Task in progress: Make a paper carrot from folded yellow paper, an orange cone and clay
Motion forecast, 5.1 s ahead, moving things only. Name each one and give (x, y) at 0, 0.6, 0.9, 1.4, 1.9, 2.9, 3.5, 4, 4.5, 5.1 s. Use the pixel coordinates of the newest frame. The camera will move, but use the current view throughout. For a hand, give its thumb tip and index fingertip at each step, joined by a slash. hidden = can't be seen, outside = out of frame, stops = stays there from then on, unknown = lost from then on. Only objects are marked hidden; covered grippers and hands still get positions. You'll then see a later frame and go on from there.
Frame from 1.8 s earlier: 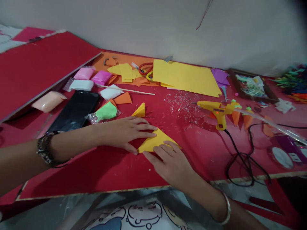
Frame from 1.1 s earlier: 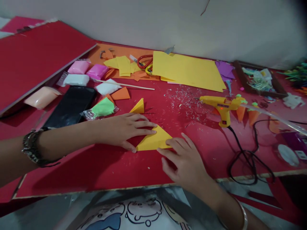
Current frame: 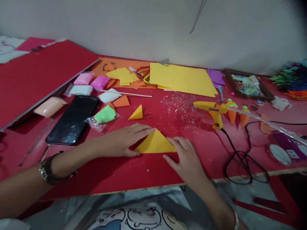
folded yellow paper: (156, 143) (153, 140) (150, 140) (151, 112) (145, 118) (149, 120) (153, 108) (159, 106) (154, 120) (147, 126)
left hand: (141, 153)/(154, 130) (138, 145)/(144, 149) (136, 142)/(137, 142) (129, 114)/(121, 115) (143, 125)/(141, 135) (146, 130)/(145, 130) (144, 129)/(142, 135) (144, 128)/(141, 135) (145, 134)/(144, 121) (141, 135)/(142, 131)
right hand: (167, 153)/(168, 139) (165, 158)/(156, 142) (164, 142)/(156, 139) (161, 116)/(171, 123) (157, 123)/(162, 121) (148, 132)/(147, 128) (158, 121)/(160, 122) (164, 118)/(164, 108) (171, 124)/(173, 121) (160, 134)/(163, 132)

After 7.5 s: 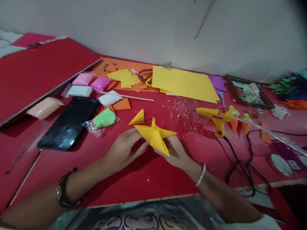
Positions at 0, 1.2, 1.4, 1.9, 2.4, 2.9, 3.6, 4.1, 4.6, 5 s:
folded yellow paper: (154, 135) (141, 141) (141, 140) (144, 147) (150, 138) (151, 139) (150, 148) (150, 156) (150, 165) (150, 160)
left hand: (146, 142)/(148, 141) (147, 142)/(149, 145) (146, 141)/(151, 141) (151, 149)/(144, 159) (151, 145)/(143, 152) (150, 146)/(146, 153) (147, 142)/(144, 150) (149, 143)/(140, 153) (154, 151)/(149, 158) (154, 150)/(144, 157)
right hand: (149, 147)/(149, 139) (155, 139)/(159, 137) (155, 138)/(158, 133) (151, 144)/(151, 146) (157, 135)/(158, 143) (152, 139)/(156, 149) (149, 144)/(155, 152) (149, 147)/(152, 148) (152, 145)/(159, 151) (156, 138)/(173, 146)

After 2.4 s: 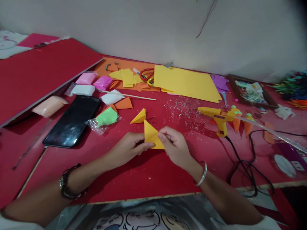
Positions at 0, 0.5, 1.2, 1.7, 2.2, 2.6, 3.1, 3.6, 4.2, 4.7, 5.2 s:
folded yellow paper: (152, 136) (153, 138) (152, 146) (152, 154) (152, 163) (152, 158) (151, 149) (153, 145) (163, 130) (147, 137) (146, 148)
left hand: (153, 143)/(145, 150) (152, 144)/(147, 151) (149, 140)/(146, 148) (150, 141)/(142, 151) (156, 150)/(150, 156) (155, 149)/(145, 156) (150, 141)/(147, 145) (148, 139)/(143, 144) (142, 140)/(129, 150) (146, 134)/(137, 148) (142, 140)/(138, 153)
right hand: (158, 134)/(160, 142) (154, 138)/(158, 148) (151, 142)/(157, 150) (150, 145)/(154, 146) (153, 143)/(161, 149) (158, 136)/(174, 144) (152, 146)/(159, 151) (155, 140)/(162, 149) (168, 127)/(170, 135) (158, 140)/(154, 127) (156, 145)/(153, 144)

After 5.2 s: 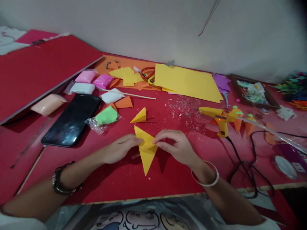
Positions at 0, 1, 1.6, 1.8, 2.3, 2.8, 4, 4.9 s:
folded yellow paper: (146, 148) (146, 142) (147, 143) (145, 141) (146, 136) (148, 137) (145, 142) (155, 137)
left hand: (142, 140)/(138, 153) (150, 142)/(146, 149) (150, 140)/(151, 144) (146, 133)/(145, 142) (145, 136)/(145, 150) (145, 137)/(148, 152) (151, 142)/(148, 143) (149, 138)/(142, 153)
right hand: (156, 145)/(154, 144) (155, 140)/(157, 148) (156, 139)/(162, 153) (156, 144)/(150, 130) (157, 143)/(153, 144) (157, 139)/(158, 140) (153, 144)/(151, 149) (160, 130)/(160, 141)

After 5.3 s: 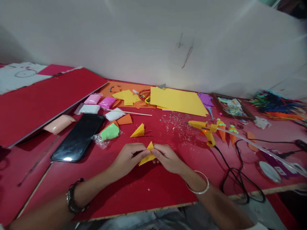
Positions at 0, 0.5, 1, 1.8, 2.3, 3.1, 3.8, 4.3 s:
folded yellow paper: (149, 154) (147, 176) (148, 157) (137, 145) (131, 155) (145, 146) (141, 140) (136, 134)
thin wooden stick: (130, 113) (130, 113) (130, 113) (130, 113) (130, 113) (130, 113) (144, 110) (152, 137)
left hand: (150, 152)/(144, 161) (149, 167)/(141, 172) (146, 152)/(136, 160) (137, 137)/(135, 143) (138, 146)/(136, 151) (146, 148)/(146, 158) (142, 142)/(142, 150) (137, 135)/(132, 147)
right hand: (152, 149)/(155, 158) (146, 171)/(154, 173) (153, 155)/(160, 164) (145, 147)/(145, 145) (140, 151)/(134, 141) (146, 114)/(142, 109) (160, 115)/(156, 114) (162, 134)/(161, 133)

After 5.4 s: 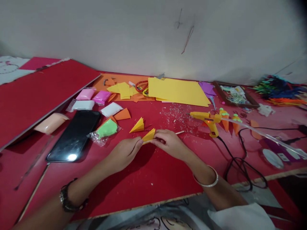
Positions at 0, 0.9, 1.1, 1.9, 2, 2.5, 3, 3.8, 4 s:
folded yellow paper: (149, 135) (149, 139) (149, 141) (152, 145) (152, 145) (149, 148) (152, 147) (149, 148) (144, 146)
thin wooden stick: (162, 138) (161, 142) (160, 142) (162, 145) (162, 145) (164, 147) (164, 147) (166, 148) (177, 143)
left hand: (143, 143)/(139, 151) (147, 151)/(140, 148) (146, 148)/(139, 146) (145, 145)/(139, 158) (145, 144)/(142, 157) (143, 139)/(139, 158) (146, 146)/(137, 154) (145, 143)/(140, 157) (144, 139)/(136, 157)
right hand: (151, 142)/(154, 144) (151, 144)/(148, 143) (150, 146)/(149, 146) (148, 149)/(146, 150) (147, 149)/(145, 150) (147, 150)/(146, 148) (147, 150)/(144, 150) (148, 151)/(150, 149) (152, 147)/(146, 142)

